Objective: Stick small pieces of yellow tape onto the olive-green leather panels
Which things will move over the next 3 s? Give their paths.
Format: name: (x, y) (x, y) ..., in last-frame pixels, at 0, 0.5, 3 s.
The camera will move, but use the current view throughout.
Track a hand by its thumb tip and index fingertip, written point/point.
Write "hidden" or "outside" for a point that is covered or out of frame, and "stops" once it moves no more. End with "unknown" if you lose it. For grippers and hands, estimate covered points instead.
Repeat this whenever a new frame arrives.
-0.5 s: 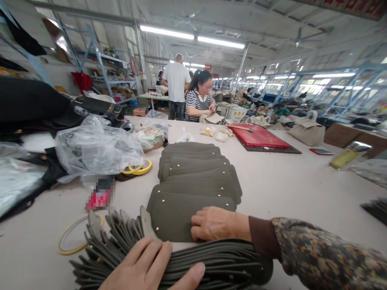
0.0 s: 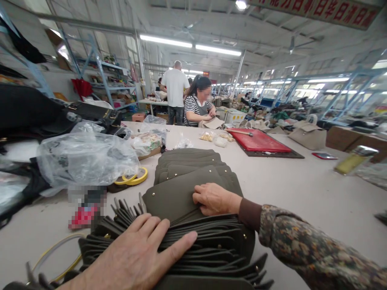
stack of olive-green leather panels: (175, 251) (168, 250) (165, 246)
left hand: (161, 256)/(195, 236) (166, 264)/(199, 254) unknown
right hand: (201, 210)/(198, 206) (197, 217)/(199, 217) (218, 242)/(237, 211)

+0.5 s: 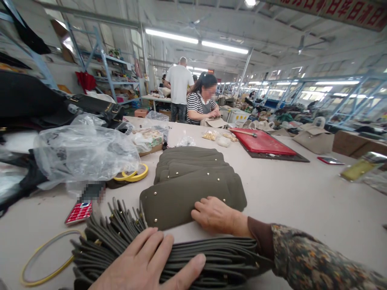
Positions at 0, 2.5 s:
stack of olive-green leather panels: (166, 254) (163, 246)
right hand: (198, 217)/(199, 218) (219, 246)/(240, 214)

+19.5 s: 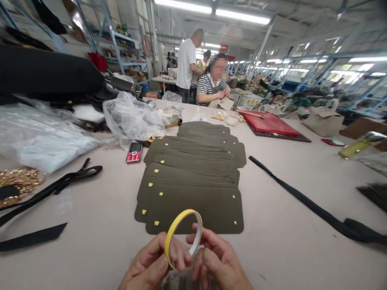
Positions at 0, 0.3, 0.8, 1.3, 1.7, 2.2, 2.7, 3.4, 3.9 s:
thin yellow tape roll: (184, 239) (193, 235) (199, 244) (207, 234) (203, 237) (202, 230) (209, 213) (208, 212) (211, 214)
left hand: (172, 252)/(177, 265) (184, 253)/(192, 258) (185, 239)/(193, 238) (214, 254)/(214, 261) (213, 254)/(211, 267) (215, 243)/(221, 249) (221, 227)/(223, 231) (217, 227)/(221, 230) (223, 235)/(222, 236)
right hand: (201, 250)/(188, 228) (199, 242)/(190, 237) (214, 250)/(205, 242) (228, 255)/(220, 239) (222, 254)/(216, 253) (228, 246)/(225, 251) (243, 220)/(241, 225) (237, 220)/(236, 216) (237, 224)/(235, 226)

